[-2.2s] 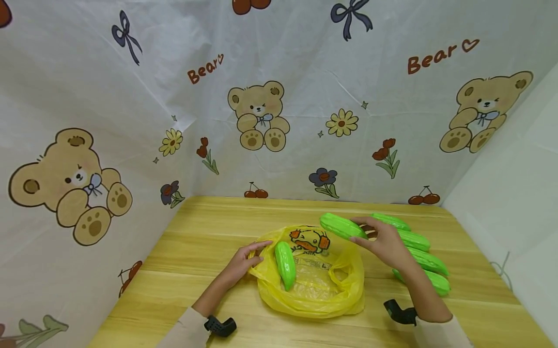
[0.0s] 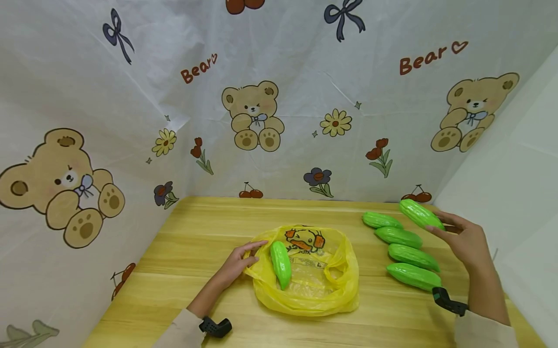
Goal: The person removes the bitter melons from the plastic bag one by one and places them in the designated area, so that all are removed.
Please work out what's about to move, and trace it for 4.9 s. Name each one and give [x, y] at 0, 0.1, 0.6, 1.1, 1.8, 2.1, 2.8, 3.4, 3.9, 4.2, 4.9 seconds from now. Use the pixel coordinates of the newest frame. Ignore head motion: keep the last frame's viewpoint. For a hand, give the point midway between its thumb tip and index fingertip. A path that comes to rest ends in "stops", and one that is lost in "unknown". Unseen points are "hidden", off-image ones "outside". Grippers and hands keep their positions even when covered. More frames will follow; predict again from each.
green toy bitter melon: [421, 216] [424, 217] [431, 227] [433, 235] [430, 240] stops
right hand: [436, 220] [439, 222] [446, 233] [450, 240] [446, 242] [442, 243] [445, 241] [448, 236] [425, 221] [404, 217] [360, 225]

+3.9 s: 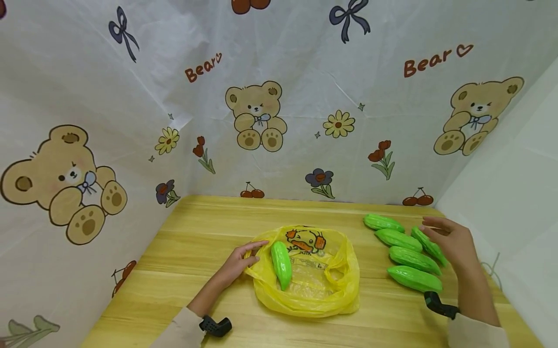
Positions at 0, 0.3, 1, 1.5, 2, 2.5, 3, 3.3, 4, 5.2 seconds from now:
green toy bitter melon: [282, 265] [282, 265] [282, 265] [282, 265] [282, 265] [282, 265] [282, 265] [282, 265] [281, 265] [295, 249]
right hand: [427, 224] [406, 220] [362, 227] [332, 243] [312, 255] [300, 261] [290, 258] [288, 261] [286, 264] [302, 253]

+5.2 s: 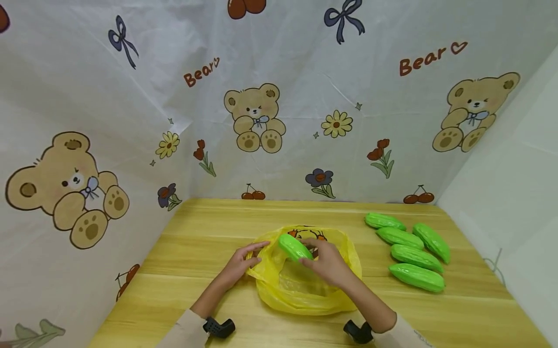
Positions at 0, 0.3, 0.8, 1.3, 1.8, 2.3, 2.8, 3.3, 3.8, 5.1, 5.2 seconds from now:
green toy bitter melon: [296, 249] [308, 243] [327, 238] [343, 238] [368, 235] [395, 238] [418, 243] [437, 248] [451, 255] [464, 272] [464, 273]
right hand: [303, 253] [316, 247] [338, 241] [354, 239] [381, 239] [410, 241] [434, 247] [452, 253] [467, 257] [486, 277] [486, 277]

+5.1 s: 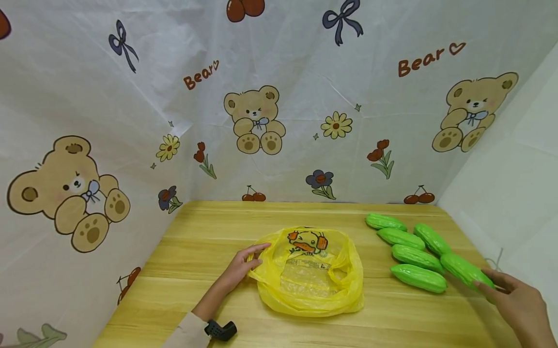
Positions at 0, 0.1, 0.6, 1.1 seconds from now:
green toy bitter melon: [466, 272] [465, 273] [462, 278] [458, 280]
right hand: [488, 277] [487, 277] [482, 281] [474, 283]

